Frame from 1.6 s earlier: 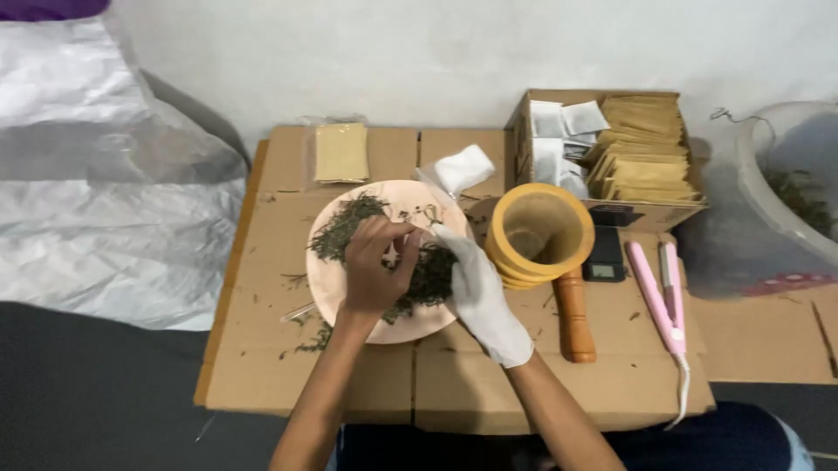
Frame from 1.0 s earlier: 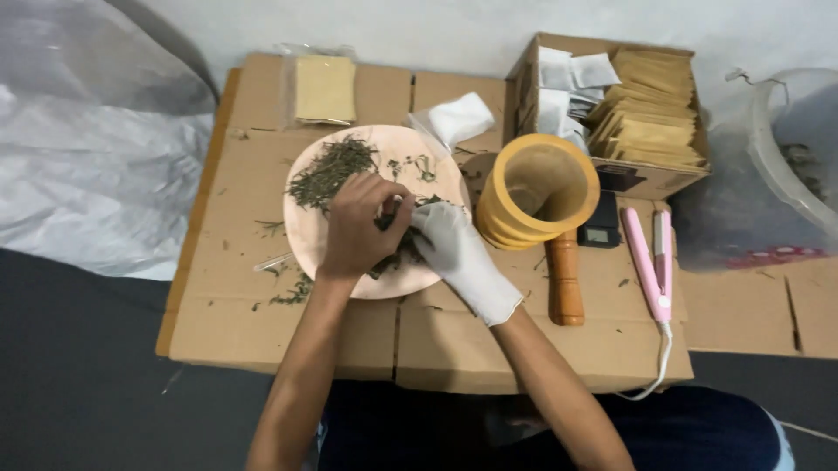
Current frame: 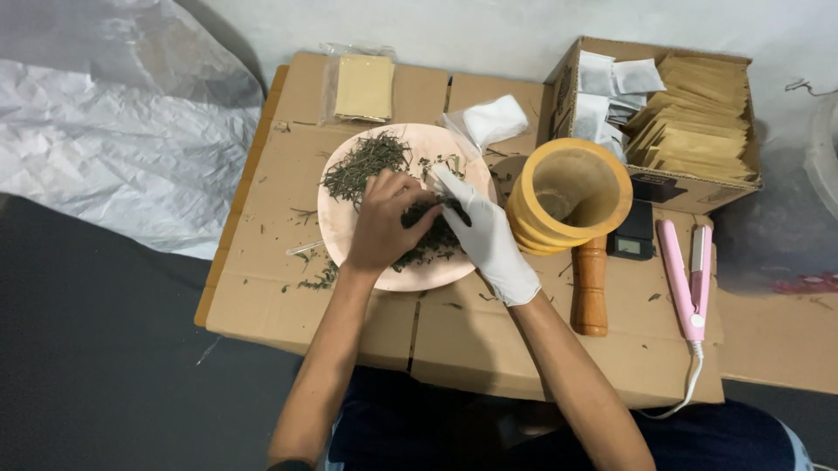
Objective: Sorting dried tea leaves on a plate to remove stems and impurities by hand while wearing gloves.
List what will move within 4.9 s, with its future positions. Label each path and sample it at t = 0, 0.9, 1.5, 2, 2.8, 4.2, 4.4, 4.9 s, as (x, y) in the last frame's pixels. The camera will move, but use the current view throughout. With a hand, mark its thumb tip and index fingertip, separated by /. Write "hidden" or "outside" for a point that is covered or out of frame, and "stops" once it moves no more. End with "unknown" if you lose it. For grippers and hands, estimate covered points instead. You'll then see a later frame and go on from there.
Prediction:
left hand: (439, 209)/(435, 199) (428, 198)/(424, 208) (441, 214)/(428, 212) (436, 214)/(424, 211) (425, 204)/(425, 210) (423, 201)/(419, 209) (437, 208)/(437, 200) (434, 199)/(432, 204)
right hand: (440, 207)/(435, 162) (447, 204)/(443, 168) (451, 202)/(439, 164) (438, 210)/(433, 195) (442, 205)/(443, 203) (441, 209)/(444, 206) (439, 213)/(443, 210) (440, 218)/(445, 214)

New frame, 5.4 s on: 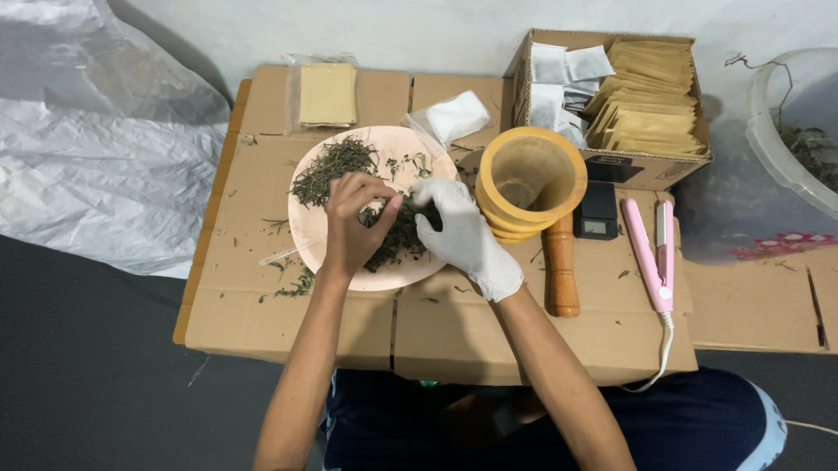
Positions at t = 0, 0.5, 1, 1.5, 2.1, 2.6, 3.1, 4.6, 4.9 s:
left hand: (400, 194)/(398, 199) (399, 191)/(400, 197) (385, 182)/(385, 188) (372, 177)/(371, 186) (388, 184)/(388, 192) (382, 183)/(386, 193) (363, 182)/(366, 184) (371, 178)/(378, 188) (368, 178)/(375, 189)
right hand: (413, 218)/(415, 203) (410, 207)/(414, 206) (407, 205)/(412, 205) (411, 206)/(410, 202) (399, 211)/(401, 200) (398, 210)/(404, 205) (391, 208)/(408, 216) (397, 211)/(401, 211) (398, 207)/(405, 212)

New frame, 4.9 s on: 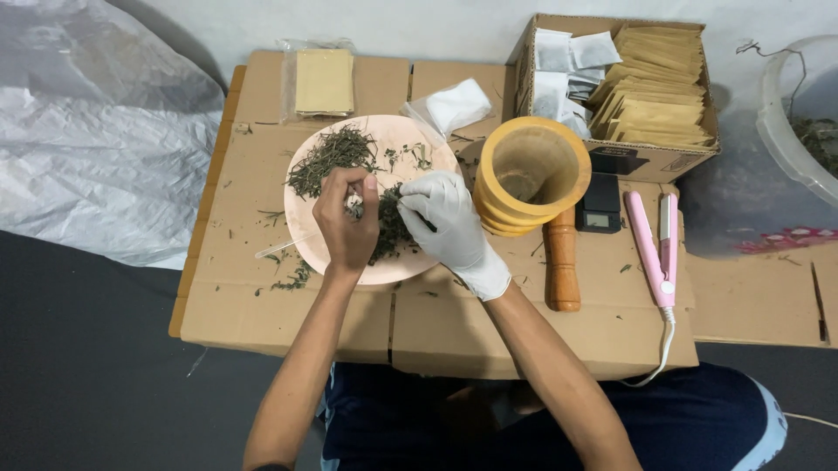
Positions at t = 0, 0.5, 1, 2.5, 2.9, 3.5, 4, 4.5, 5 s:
left hand: (367, 172)/(374, 183) (307, 159)/(315, 156) (301, 156)/(302, 152) (404, 202)/(403, 195) (404, 209)/(401, 196) (398, 200)/(395, 200) (391, 200)/(390, 202) (394, 203)/(391, 205) (404, 205)/(400, 198)
right hand: (398, 202)/(405, 207) (402, 198)/(407, 203) (402, 203)/(391, 192) (412, 206)/(401, 195) (410, 200)/(400, 186) (410, 200)/(401, 183) (406, 204)/(397, 189) (404, 197)/(410, 203) (405, 194)/(410, 201)

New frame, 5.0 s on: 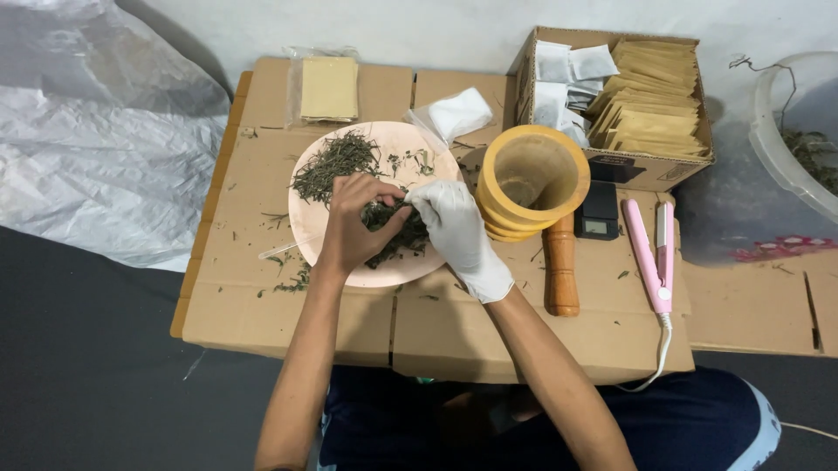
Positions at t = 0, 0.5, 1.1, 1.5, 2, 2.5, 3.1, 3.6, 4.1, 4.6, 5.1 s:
clump of dark green dried tea leaves: (402, 230) (399, 230) (386, 224) (386, 225) (382, 227) (383, 226) (384, 227) (386, 227) (393, 228) (398, 230) (403, 228)
left hand: (408, 206)/(404, 199) (403, 197)/(400, 197) (321, 165)/(319, 164) (312, 172)/(315, 156) (319, 171)/(328, 159) (324, 173)/(335, 161) (331, 171)/(341, 164) (332, 172)/(343, 164) (371, 190)/(369, 179) (399, 200)/(396, 200) (391, 195)/(389, 198)
right hand: (409, 196)/(413, 203) (408, 198)/(413, 203) (408, 195)/(411, 196) (414, 205)/(398, 178) (413, 204)/(391, 174) (415, 209)/(402, 180) (407, 209)/(399, 188) (414, 203)/(410, 197) (407, 197)/(419, 208) (402, 203)/(406, 197) (411, 192)/(406, 185)

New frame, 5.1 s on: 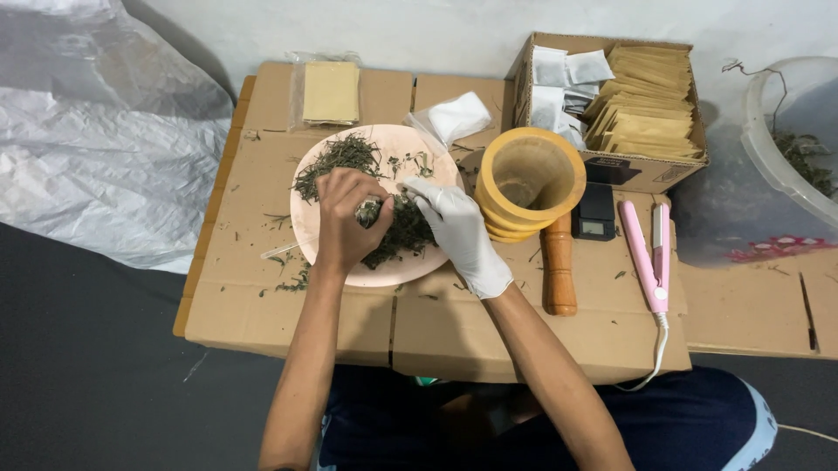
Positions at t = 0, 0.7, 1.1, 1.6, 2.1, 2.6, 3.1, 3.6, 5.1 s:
left hand: (391, 197)/(390, 200) (398, 202)/(396, 206) (406, 208)/(398, 208) (413, 228)/(406, 216) (409, 219)/(405, 215) (407, 215)/(403, 208) (403, 208)/(400, 206) (406, 208)/(397, 209) (402, 198)/(401, 205)
right hand: (411, 193)/(406, 187) (405, 201)/(406, 198) (426, 191)/(411, 190) (433, 199)/(410, 173) (417, 218)/(409, 197) (414, 207)/(416, 202) (412, 199)/(417, 198) (415, 194)/(417, 192) (412, 197)/(416, 199)

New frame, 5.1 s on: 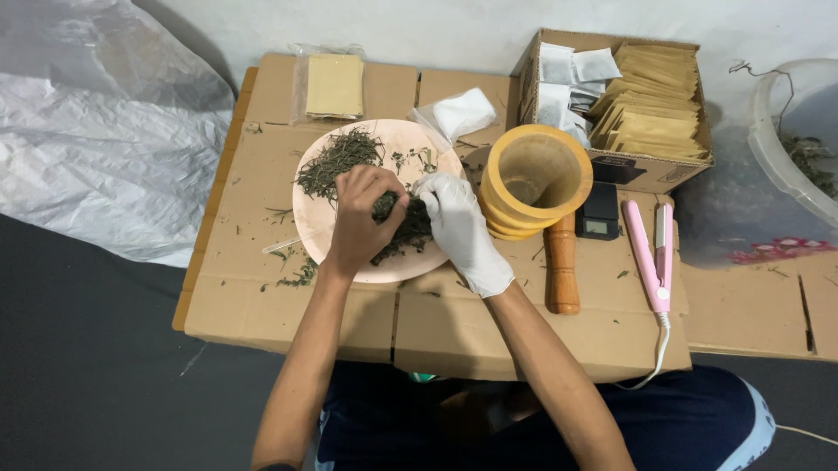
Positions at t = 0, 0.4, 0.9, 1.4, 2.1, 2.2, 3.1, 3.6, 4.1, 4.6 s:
left hand: (409, 193)/(407, 200) (415, 196)/(402, 190) (415, 189)/(412, 194) (403, 183)/(402, 187) (409, 188)/(409, 202) (407, 188)/(407, 203) (409, 192)/(411, 188) (415, 190)/(410, 194) (359, 166)/(358, 174) (419, 198)/(419, 198)

